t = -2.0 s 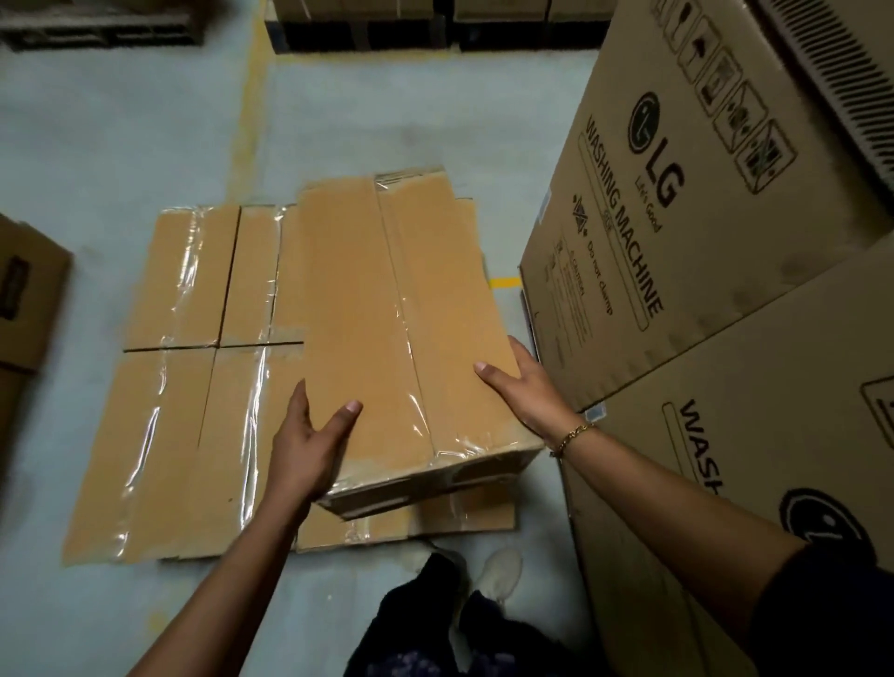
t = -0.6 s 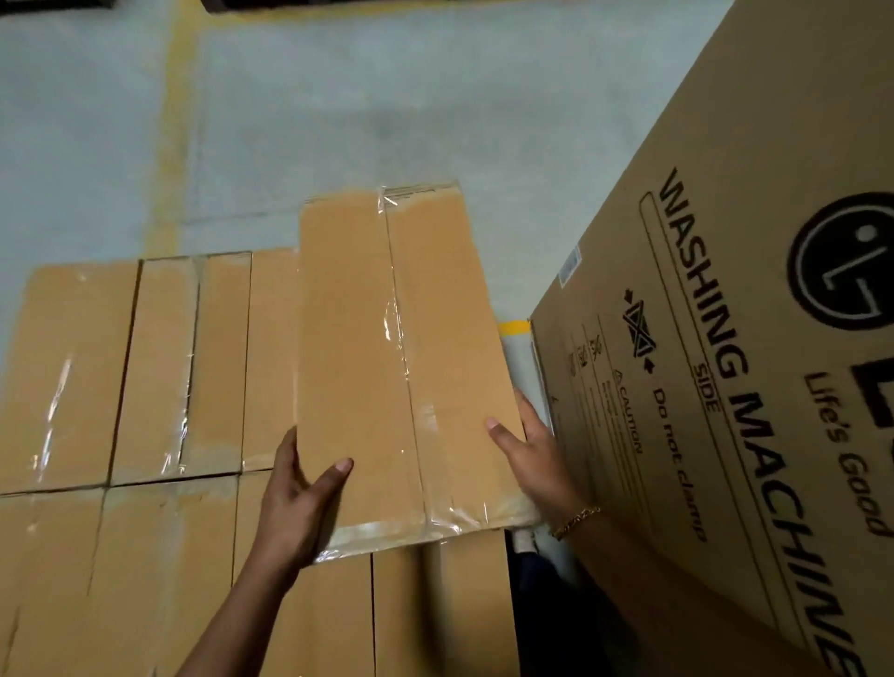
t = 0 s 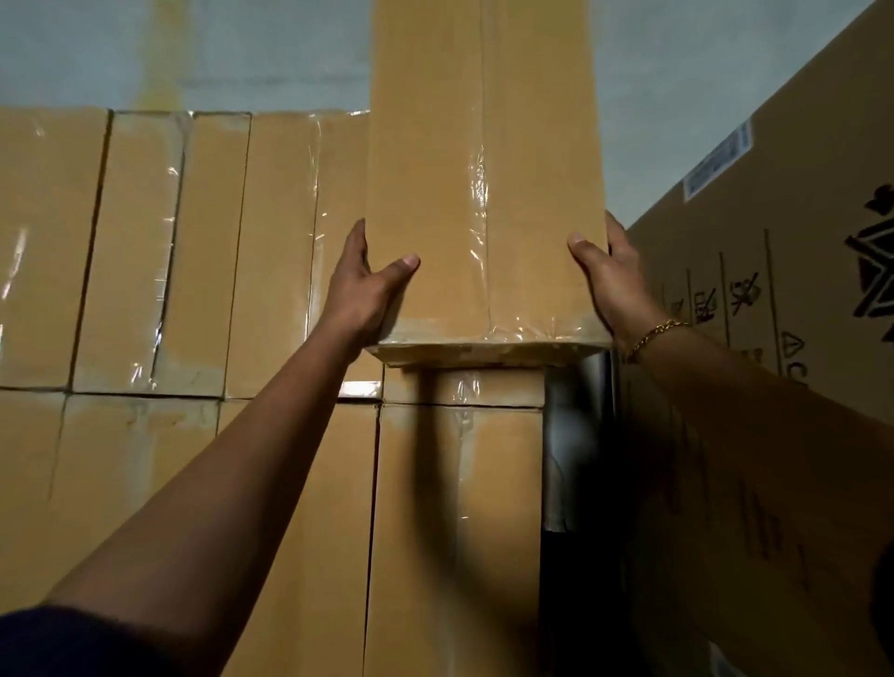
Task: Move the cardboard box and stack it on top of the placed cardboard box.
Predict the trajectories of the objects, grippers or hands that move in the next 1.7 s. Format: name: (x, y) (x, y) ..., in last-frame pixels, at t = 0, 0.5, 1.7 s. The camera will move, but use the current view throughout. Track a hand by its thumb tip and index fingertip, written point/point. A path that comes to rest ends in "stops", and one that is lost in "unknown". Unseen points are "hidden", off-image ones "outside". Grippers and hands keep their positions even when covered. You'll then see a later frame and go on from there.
cardboard box with clear tape: (486, 161) (474, 203) (469, 245)
left hand: (413, 257)/(361, 221) (388, 278)/(378, 272) (368, 320)/(373, 316)
right hand: (572, 232)/(586, 211) (566, 266)/(574, 259) (559, 309)/(556, 299)

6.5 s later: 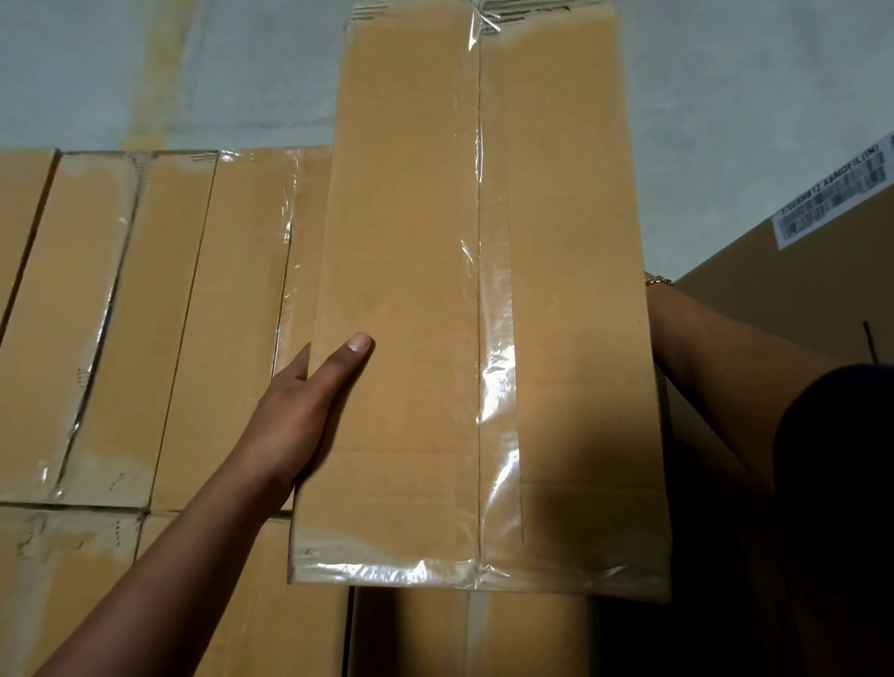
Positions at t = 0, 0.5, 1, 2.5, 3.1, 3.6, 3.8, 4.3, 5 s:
cardboard box with clear tape: (483, 293) (481, 277) (478, 314) (474, 311) (458, 349) (458, 349) (458, 349) (458, 349) hidden
left hand: (355, 335)/(348, 327) (339, 372)/(352, 363) (333, 496)/(329, 445) (337, 499)/(324, 467) unknown

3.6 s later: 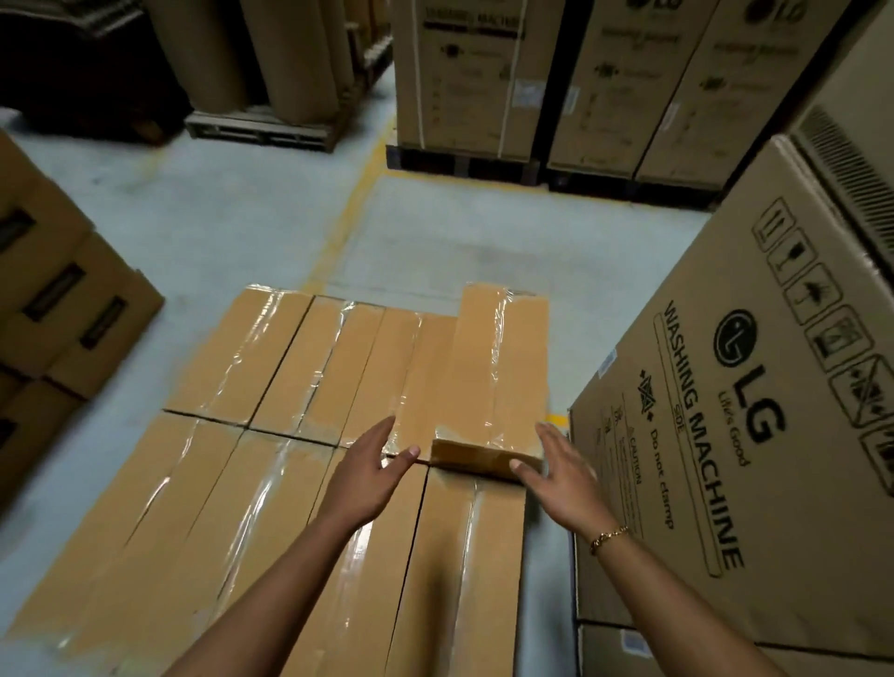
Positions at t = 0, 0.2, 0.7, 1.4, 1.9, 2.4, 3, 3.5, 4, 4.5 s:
left hand: (416, 443)/(392, 410) (391, 466)/(359, 427) (59, 570)/(31, 511) outside outside outside outside outside outside outside
right hand: (515, 458)/(538, 418) (488, 463)/(507, 416) (223, 522)/(263, 442) outside outside outside outside outside outside outside

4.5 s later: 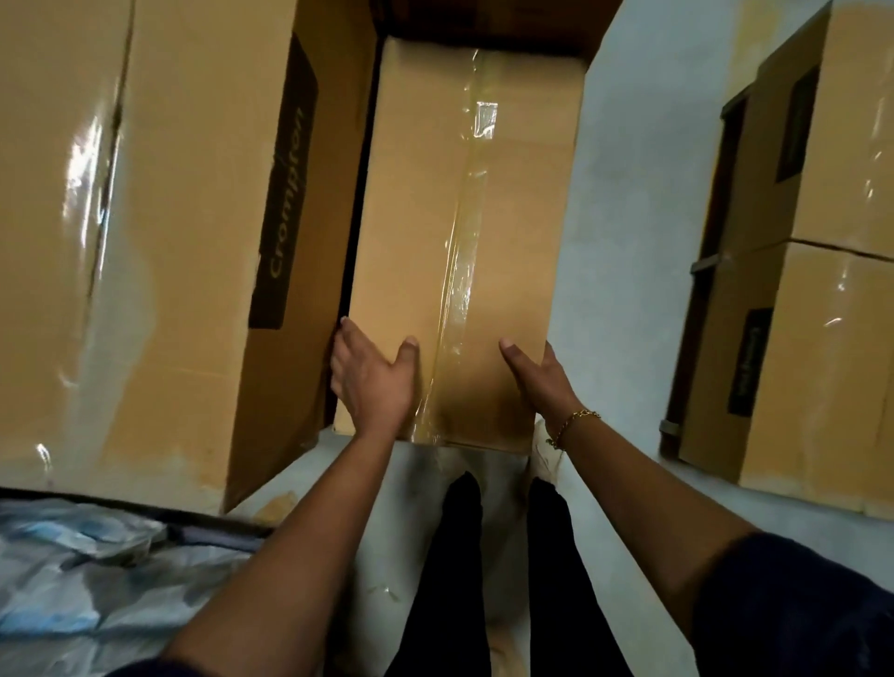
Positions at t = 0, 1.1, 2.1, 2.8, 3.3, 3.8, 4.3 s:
cardboard box with yellowish tape: (464, 244) outside outside outside outside outside outside
left hand: (408, 338)/(339, 319) outside/(878, 466) outside outside outside outside outside
right hand: (504, 334)/(525, 331) outside outside outside outside outside outside

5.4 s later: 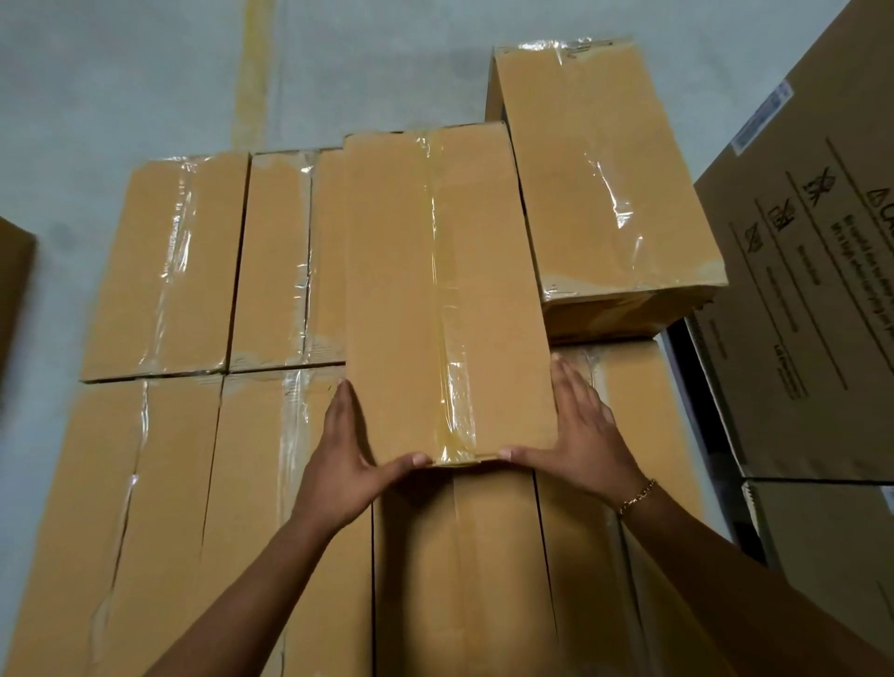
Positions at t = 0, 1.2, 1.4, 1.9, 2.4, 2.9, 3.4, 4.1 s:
cardboard box with yellowish tape: (441, 293) (441, 242) (440, 234) (442, 222) (438, 209) (439, 197) stops
left hand: (424, 456)/(339, 376) (416, 392)/(343, 314) (414, 382)/(342, 305) (412, 361)/(344, 285) (410, 345)/(343, 270) (408, 327)/(343, 255) (406, 323)/(343, 250) (392, 290)/(343, 250)
right hand: (500, 451)/(557, 353) (496, 388)/(554, 281) (495, 377)/(552, 275) (504, 351)/(554, 264) (506, 336)/(549, 274) (505, 320)/(552, 273) (506, 315)/(553, 271) (504, 310)/(547, 241)

